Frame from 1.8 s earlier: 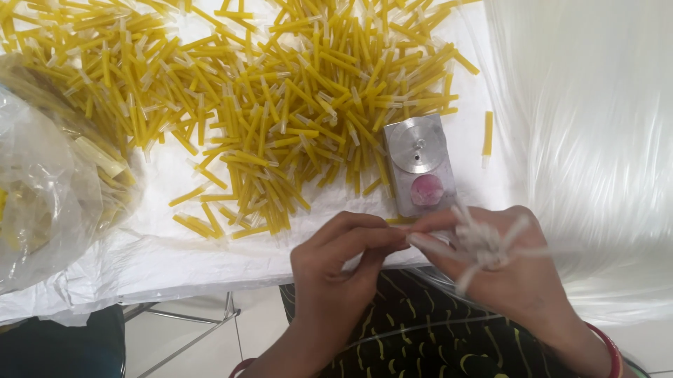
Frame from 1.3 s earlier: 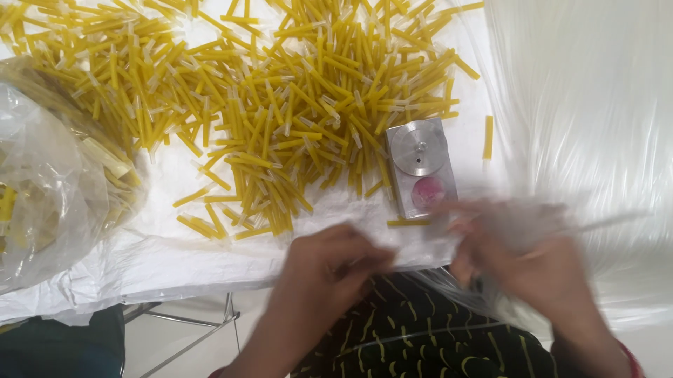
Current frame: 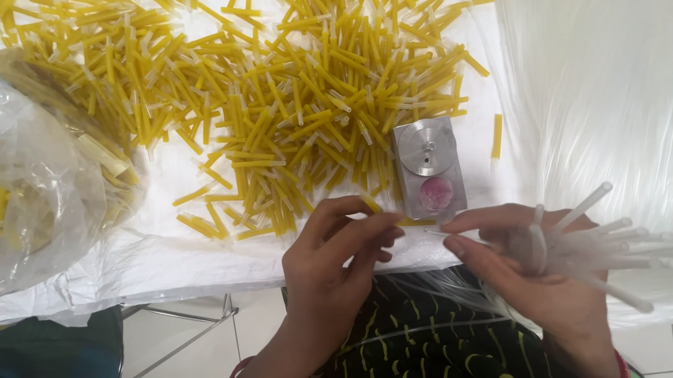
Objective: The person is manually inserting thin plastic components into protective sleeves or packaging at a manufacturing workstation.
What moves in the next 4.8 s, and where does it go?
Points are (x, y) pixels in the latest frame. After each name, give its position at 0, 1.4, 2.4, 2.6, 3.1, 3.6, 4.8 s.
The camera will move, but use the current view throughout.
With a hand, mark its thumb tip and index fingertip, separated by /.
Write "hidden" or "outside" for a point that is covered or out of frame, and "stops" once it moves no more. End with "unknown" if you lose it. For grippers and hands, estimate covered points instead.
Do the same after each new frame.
bundle of clear plastic tubes: (552, 252) (504, 239) (584, 210) (562, 225) (563, 232) (562, 226) (523, 253)
yellow sleeve with clear tip: (374, 208) (417, 247) hidden hidden hidden hidden hidden
left hand: (375, 236)/(395, 209) (397, 242)/(411, 231) (482, 281)/(481, 266) (457, 264)/(455, 252) (374, 191)/(378, 186) (371, 207)/(382, 193) (407, 238)/(408, 222)
right hand: (463, 241)/(460, 221) (443, 240)/(432, 231) (551, 175)/(509, 192) (502, 213)/(476, 216) (493, 228)/(496, 214) (489, 223)/(490, 204) (444, 243)/(445, 232)

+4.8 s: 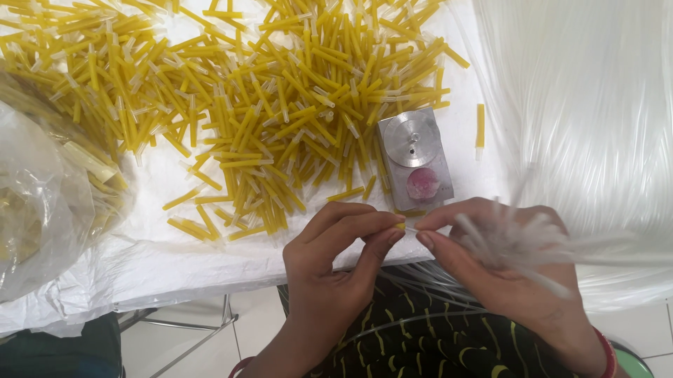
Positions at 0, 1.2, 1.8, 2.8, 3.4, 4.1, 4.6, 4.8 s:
bundle of clear plastic tubes: (510, 244) (448, 278) (551, 230) (492, 268) (497, 238) (562, 219) (549, 208) (498, 195)
yellow sleeve with clear tip: (345, 194) (345, 194) (337, 200) (404, 244) (400, 274) hidden hidden hidden
left hand: (395, 233)/(395, 218) (424, 289)/(425, 267) (368, 219)/(368, 207) (388, 247)/(394, 232) (383, 276)/(391, 264) (405, 205)/(374, 183) (380, 183)/(357, 166) (364, 168)/(345, 162)
right hand: (433, 238)/(433, 226) (433, 278)/(412, 189) (454, 236)/(454, 227) (429, 254)/(422, 234) (451, 234)/(441, 243) (473, 224)/(476, 214) (475, 204)/(481, 195) (458, 201)/(463, 185)

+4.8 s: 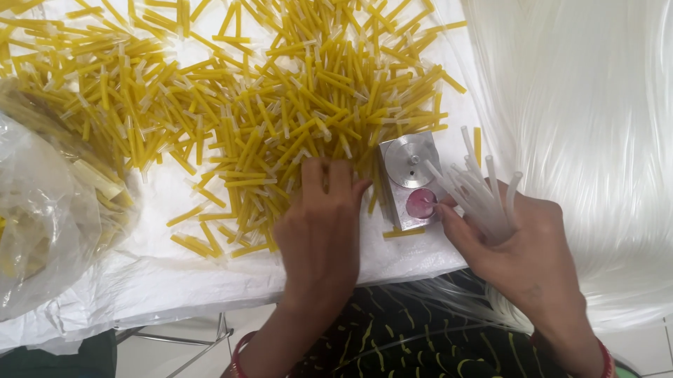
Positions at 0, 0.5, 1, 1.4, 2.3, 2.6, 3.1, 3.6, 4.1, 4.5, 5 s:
bundle of clear plastic tubes: (489, 210) (532, 261) (508, 280) (527, 268) (473, 254) (482, 245) (537, 212) (518, 236) (534, 227) (525, 243) (525, 258)
yellow sleeve with clear tip: hidden (384, 232) (399, 248) (401, 248) hidden hidden hidden hidden hidden hidden hidden
yellow sleeve with clear tip: hidden hidden hidden hidden hidden hidden hidden hidden (342, 188) (396, 231) (400, 236)
left hand: (361, 184)/(342, 179) (373, 237)/(371, 219) (398, 258)/(392, 240) (398, 257)/(391, 240) (390, 260)/(401, 250) (401, 266)/(409, 255) (411, 336)/(404, 300) (434, 264)/(435, 256) (340, 199)/(339, 183) (376, 240)/(384, 216) (396, 245)/(392, 231)
right hand: (451, 216)/(455, 201) (445, 252)/(441, 237) (435, 272)/(431, 254) (442, 259)/(433, 242) (419, 258)/(410, 257) (424, 255)/(414, 258) (495, 199)/(463, 209) (472, 221)/(448, 221) (471, 221)/(472, 208) (454, 235)/(448, 222) (432, 244)/(430, 232)

